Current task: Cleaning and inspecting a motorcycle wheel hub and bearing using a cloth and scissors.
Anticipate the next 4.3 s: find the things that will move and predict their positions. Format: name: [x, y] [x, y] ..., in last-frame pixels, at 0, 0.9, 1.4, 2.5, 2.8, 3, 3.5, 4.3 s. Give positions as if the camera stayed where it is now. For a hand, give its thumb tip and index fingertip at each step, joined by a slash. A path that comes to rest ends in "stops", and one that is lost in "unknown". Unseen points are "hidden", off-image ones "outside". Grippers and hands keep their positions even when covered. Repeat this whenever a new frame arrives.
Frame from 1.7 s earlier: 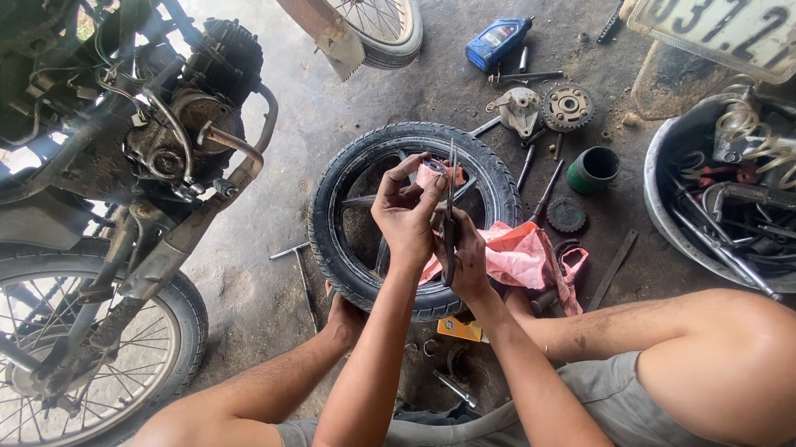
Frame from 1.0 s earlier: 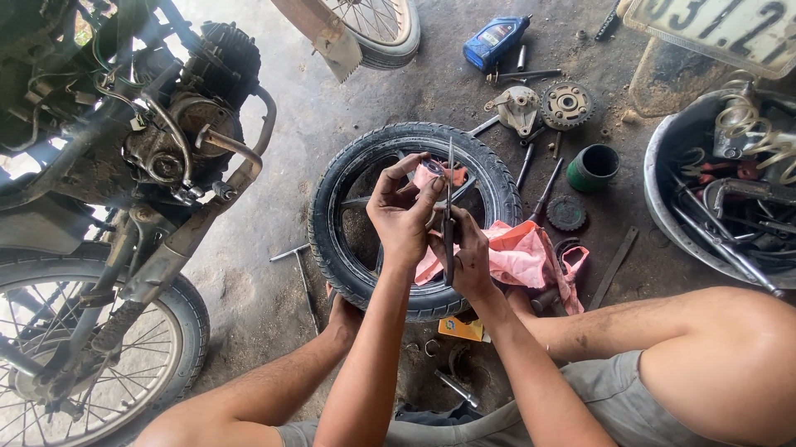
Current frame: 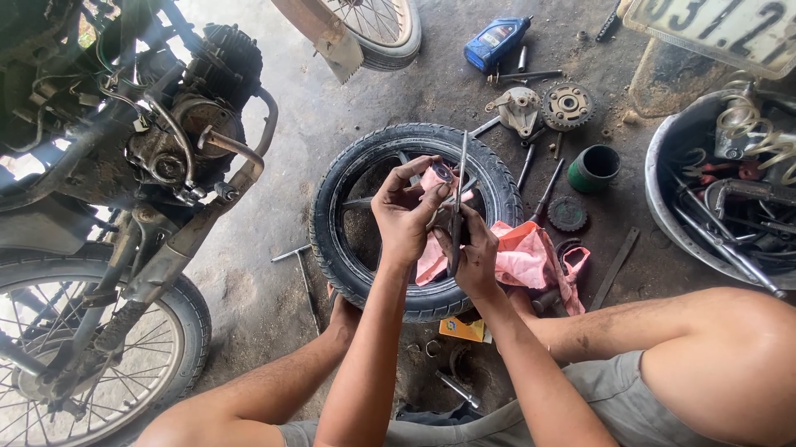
black-handled scissors: [456, 207] [499, 178] [488, 180] [504, 177] [511, 181] [512, 185] [508, 198] [474, 198]
bearing wrapped in pink cloth: [438, 178] [448, 192] [458, 202] [457, 208] [467, 207] [472, 204] [474, 202] [428, 180]
left hand: [449, 186]/[428, 163] [459, 207]/[444, 179] [462, 220]/[467, 172] [471, 231]/[467, 191] [482, 235]/[472, 195] [484, 229]/[470, 185] [480, 224]/[458, 191] [433, 199]/[415, 169]
right hand: [437, 226]/[451, 202] [458, 207]/[492, 168] [457, 217]/[483, 172] [465, 213]/[479, 182] [475, 211]/[479, 184] [480, 214]/[479, 189] [483, 218]/[473, 195] [452, 231]/[471, 199]

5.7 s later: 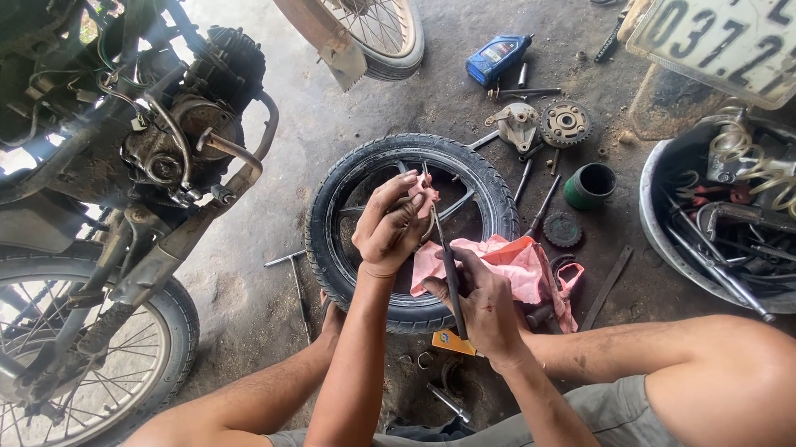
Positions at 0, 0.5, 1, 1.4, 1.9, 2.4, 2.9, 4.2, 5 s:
bearing wrapped in pink cloth: [422, 192] [428, 193] [431, 195] [429, 196] [437, 198] [436, 202] [434, 206] stops
left hand: [430, 197]/[427, 201] [429, 202]/[425, 201] [431, 198]/[428, 197] [431, 202]/[429, 198] [441, 205]/[439, 197] [443, 212]/[440, 197] [441, 219]/[436, 201] [435, 233]/[427, 206] [441, 229]/[430, 206]
right hand: [424, 279]/[435, 255] [429, 277]/[441, 255] [430, 278]/[444, 250] [434, 272]/[450, 249] [438, 270]/[451, 248] [436, 270]/[451, 249] [432, 271]/[450, 249] [425, 275]/[449, 244] [424, 278]/[447, 245]

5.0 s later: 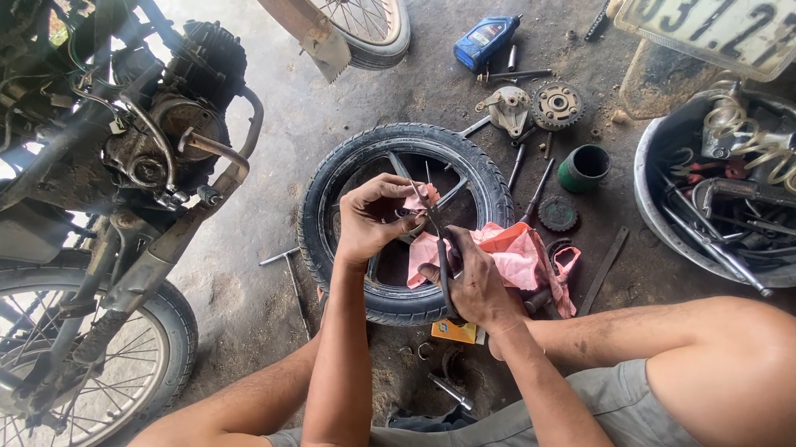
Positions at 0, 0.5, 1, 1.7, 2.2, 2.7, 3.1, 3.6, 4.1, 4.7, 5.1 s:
black-handled scissors: [439, 236] [441, 237] [439, 237] [441, 236] [441, 237] [440, 236] [440, 236] [485, 205] [625, 260] [567, 266] hidden
bearing wrapped in pink cloth: [418, 200] [417, 201] [415, 206] [415, 205] [418, 203] [418, 206] [419, 210] [411, 214] [410, 208] [387, 190] [398, 191]
left hand: [430, 219]/[418, 195] [428, 219]/[417, 194] [427, 222]/[418, 193] [430, 223]/[417, 194] [430, 222]/[418, 195] [425, 226]/[417, 197] [425, 228]/[417, 201] [411, 228]/[410, 200] [411, 224]/[410, 197] [390, 198]/[383, 182] [401, 201]/[395, 186]
right hand: [416, 269]/[438, 234] [423, 264]/[440, 242] [424, 262]/[442, 241] [424, 261]/[443, 242] [423, 263]/[444, 239] [426, 261]/[445, 241] [424, 262]/[444, 240] [464, 242]/[484, 210] [661, 277]/[641, 255] [484, 233]/[483, 218] [401, 200]/[394, 182]

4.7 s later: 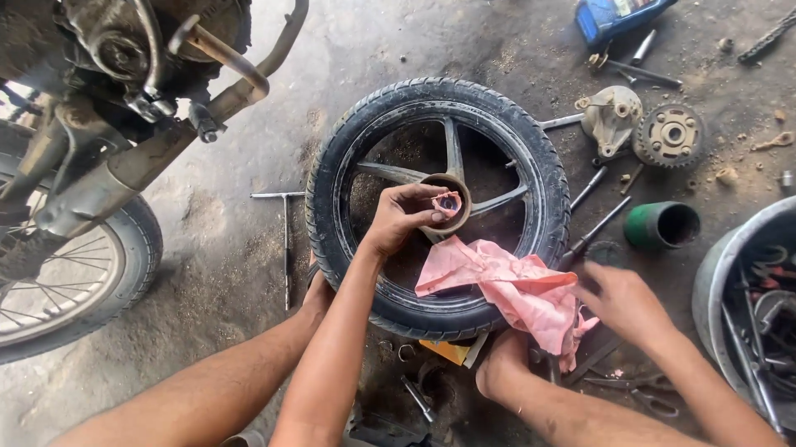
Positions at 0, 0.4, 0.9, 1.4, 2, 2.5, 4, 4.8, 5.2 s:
bearing wrapped in pink cloth: [446, 204] [454, 200] [449, 184] [437, 193] [435, 193] [437, 196] [435, 198] [435, 194] [443, 196]
left hand: [446, 218]/[445, 189] [453, 214]/[452, 190] [448, 198]/[445, 176] [414, 184]/[414, 174] [426, 202]/[427, 182] [428, 203]/[431, 189] [429, 202]/[429, 188] [434, 214]/[429, 166] [441, 213]/[456, 171]
right hand: [538, 292]/[542, 271] [455, 214]/[455, 187] [452, 195]/[448, 170] [442, 205]/[436, 185] [443, 209]/[435, 185] [444, 209]/[436, 186] [442, 210]/[434, 187] [445, 210]/[439, 174] [463, 209]/[466, 178]

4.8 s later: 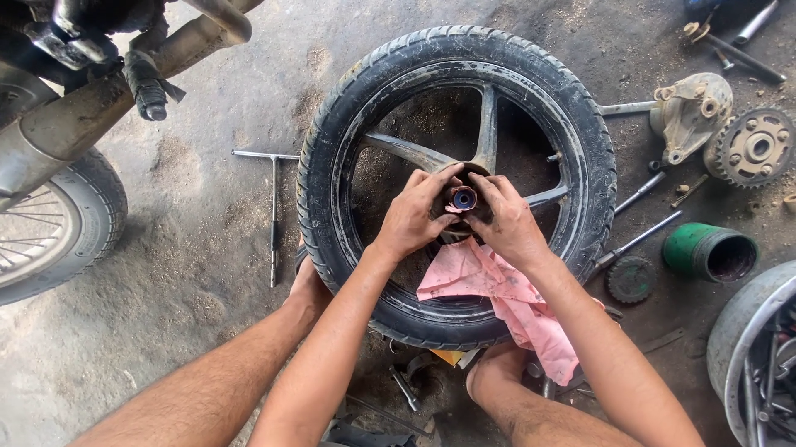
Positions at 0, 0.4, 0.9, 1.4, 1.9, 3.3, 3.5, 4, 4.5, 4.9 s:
bearing wrapped in pink cloth: [461, 199] [471, 202] [479, 206] [491, 203] [548, 242] [500, 212] [525, 225] [529, 226] [500, 203] [485, 206]
left hand: [456, 222]/[460, 163] [465, 220]/[493, 174] [467, 217]/[481, 201] [491, 214]/[503, 198] [555, 259]/[558, 230] [499, 216]/[495, 195] [517, 229]/[514, 209] [522, 230]/[518, 208] [508, 216]/[510, 189] [490, 217]/[501, 198]
right hand: [470, 218]/[470, 174] [494, 222]/[505, 186] [525, 237]/[537, 210] [523, 240]/[532, 215] [566, 256]/[561, 240] [542, 253]/[544, 234] [540, 249]/[542, 231] [542, 245]/[545, 234] [549, 242]/[551, 229] [543, 243]/[544, 231]

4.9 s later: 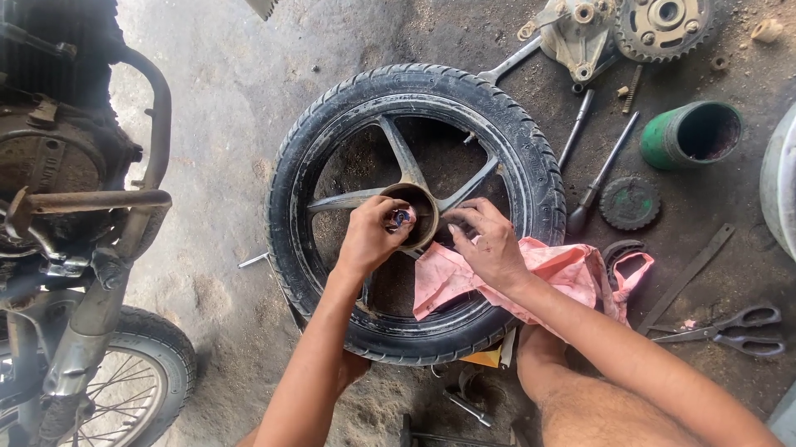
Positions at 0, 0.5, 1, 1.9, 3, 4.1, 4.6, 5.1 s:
right hand: [451, 227]/[445, 217] [444, 231]/[436, 222] [424, 239]/[415, 221] [422, 238]/[415, 216] [426, 204]/[423, 204] [438, 176]/[432, 189] [438, 171]/[432, 192] [438, 164]/[432, 188]

